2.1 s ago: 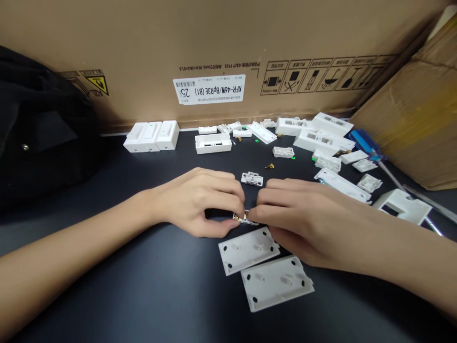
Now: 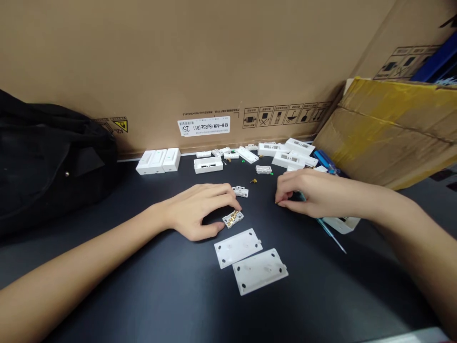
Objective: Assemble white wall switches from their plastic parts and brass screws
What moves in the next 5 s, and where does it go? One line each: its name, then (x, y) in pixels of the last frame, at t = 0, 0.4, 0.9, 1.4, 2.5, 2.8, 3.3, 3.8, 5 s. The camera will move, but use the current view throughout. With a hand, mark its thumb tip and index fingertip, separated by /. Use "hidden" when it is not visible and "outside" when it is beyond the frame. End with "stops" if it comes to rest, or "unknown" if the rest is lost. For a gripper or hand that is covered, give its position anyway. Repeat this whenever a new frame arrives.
small white slotted switch cover: (241, 191) (241, 191) (241, 192) (253, 200) (253, 199) (253, 199) (253, 199) (253, 198) (251, 202)
small white switch module: (264, 170) (264, 170) (264, 170) (264, 170) (266, 172) (240, 183) (235, 191) (235, 193) (225, 191)
left hand: (221, 225)/(240, 213) (228, 233)/(232, 213) (233, 239)/(240, 209) (233, 238)/(228, 212) (236, 236)/(222, 211) (236, 238)/(223, 211) (231, 202)/(220, 206) (226, 196)/(232, 194) (215, 188)/(223, 179)
right hand: (285, 203)/(284, 209) (281, 204)/(282, 206) (243, 199)/(239, 189) (261, 206)/(255, 196) (273, 177)/(275, 179) (250, 189)/(252, 186) (243, 195)/(243, 191) (261, 199)/(256, 197) (273, 187)/(269, 183)

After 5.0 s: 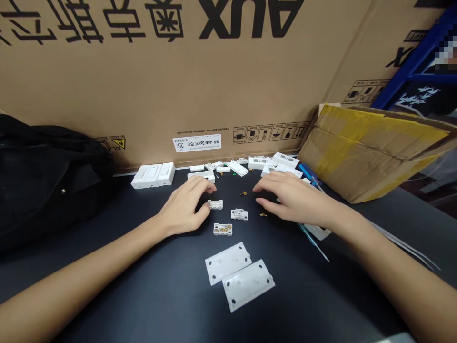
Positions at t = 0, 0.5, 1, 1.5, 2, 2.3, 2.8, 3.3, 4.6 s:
tiny metal spring: hidden hidden hidden hidden (254, 186) (255, 190) (247, 203) (242, 208) (239, 210)
left hand: (206, 201)/(213, 192) (218, 175)/(217, 176) (216, 178)/(219, 181) (214, 180)/(218, 180) (254, 196)/(251, 175) (257, 194)/(242, 174) (241, 207)/(240, 197) (236, 219)/(242, 210) (237, 222)/(241, 212)
right hand: (259, 200)/(256, 195) (264, 198)/(263, 199) (272, 195)/(271, 198) (269, 200)/(270, 203) (261, 190)/(253, 192) (262, 189)/(255, 196) (255, 199)/(253, 206) (249, 206)/(246, 212) (248, 211)/(242, 216)

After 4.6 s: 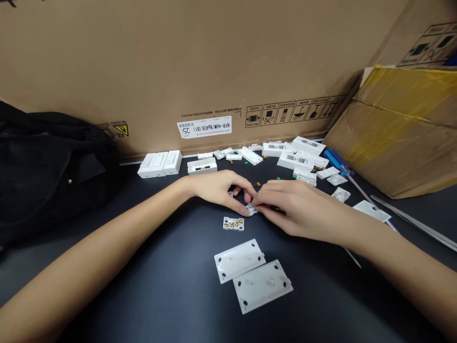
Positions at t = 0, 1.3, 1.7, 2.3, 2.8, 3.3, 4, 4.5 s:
left hand: (249, 217)/(254, 206) (252, 220)/(244, 198) (253, 220)/(246, 198) (253, 219)/(247, 198) (253, 220)/(247, 199) (254, 219)/(247, 199) (252, 219)/(244, 198) (252, 218)/(249, 199)
right hand: (263, 206)/(256, 210) (260, 199)/(258, 207) (258, 202)/(253, 204) (266, 207)/(254, 212) (270, 206)/(257, 213) (270, 205)/(255, 210) (259, 199)/(256, 200) (256, 200)/(256, 199)

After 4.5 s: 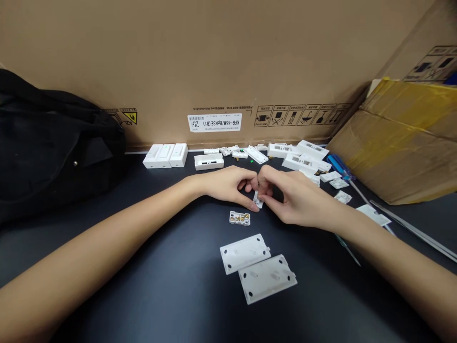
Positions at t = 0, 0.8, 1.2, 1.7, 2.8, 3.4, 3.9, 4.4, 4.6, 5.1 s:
small white switch module: (311, 178) (311, 178) (311, 178) hidden hidden hidden (311, 178) (303, 185) (302, 184) (290, 187)
left hand: (259, 213)/(255, 195) (255, 202)/(251, 191) unknown
right hand: (264, 196)/(264, 194) (269, 200)/(266, 201) (275, 199)/(268, 201) (283, 189)/(272, 188) (271, 207)/(260, 192) (284, 192)/(275, 182) (321, 176)/(313, 173) (314, 187)/(306, 186) (304, 188)/(304, 185) (290, 182)/(284, 179)

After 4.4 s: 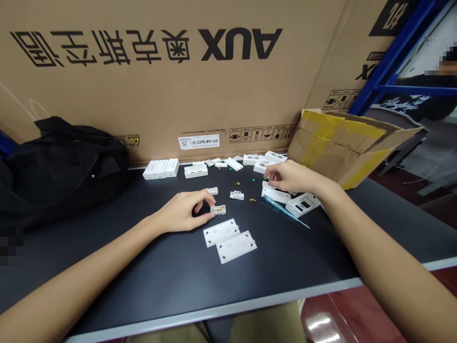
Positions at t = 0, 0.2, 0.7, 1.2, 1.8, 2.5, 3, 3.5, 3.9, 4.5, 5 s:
small white switch module: (267, 183) (266, 183) (257, 185) (247, 187) (248, 188) (248, 188) (248, 188) (249, 188) (248, 188) (248, 188) hidden
right hand: (272, 183)/(268, 183) (265, 184)/(267, 183) (252, 179)/(250, 179) (247, 190)/(245, 186) (253, 189)/(247, 185) (248, 192)/(241, 188) (248, 189)/(242, 186) (255, 183)/(252, 182) (250, 186)/(247, 183) (244, 189)/(241, 187) (236, 200)/(236, 195)

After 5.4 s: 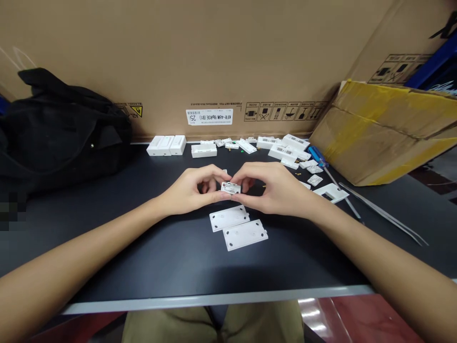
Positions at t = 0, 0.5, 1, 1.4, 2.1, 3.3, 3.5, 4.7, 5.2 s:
left hand: (228, 196)/(230, 182) (228, 195)/(227, 183) (218, 197)/(218, 177) (218, 203)/(215, 179) (218, 201)/(217, 185) (219, 200)/(219, 197) (219, 201)/(218, 198) (221, 202)/(219, 204) (222, 194)/(215, 198)
right hand: (234, 198)/(235, 191) (235, 185)/(234, 188) (230, 188)/(234, 188) (229, 191)/(231, 190) (232, 193)/(231, 192) (233, 197)/(233, 199) (234, 195)/(231, 197) (233, 199)/(234, 197) (229, 192)/(226, 191)

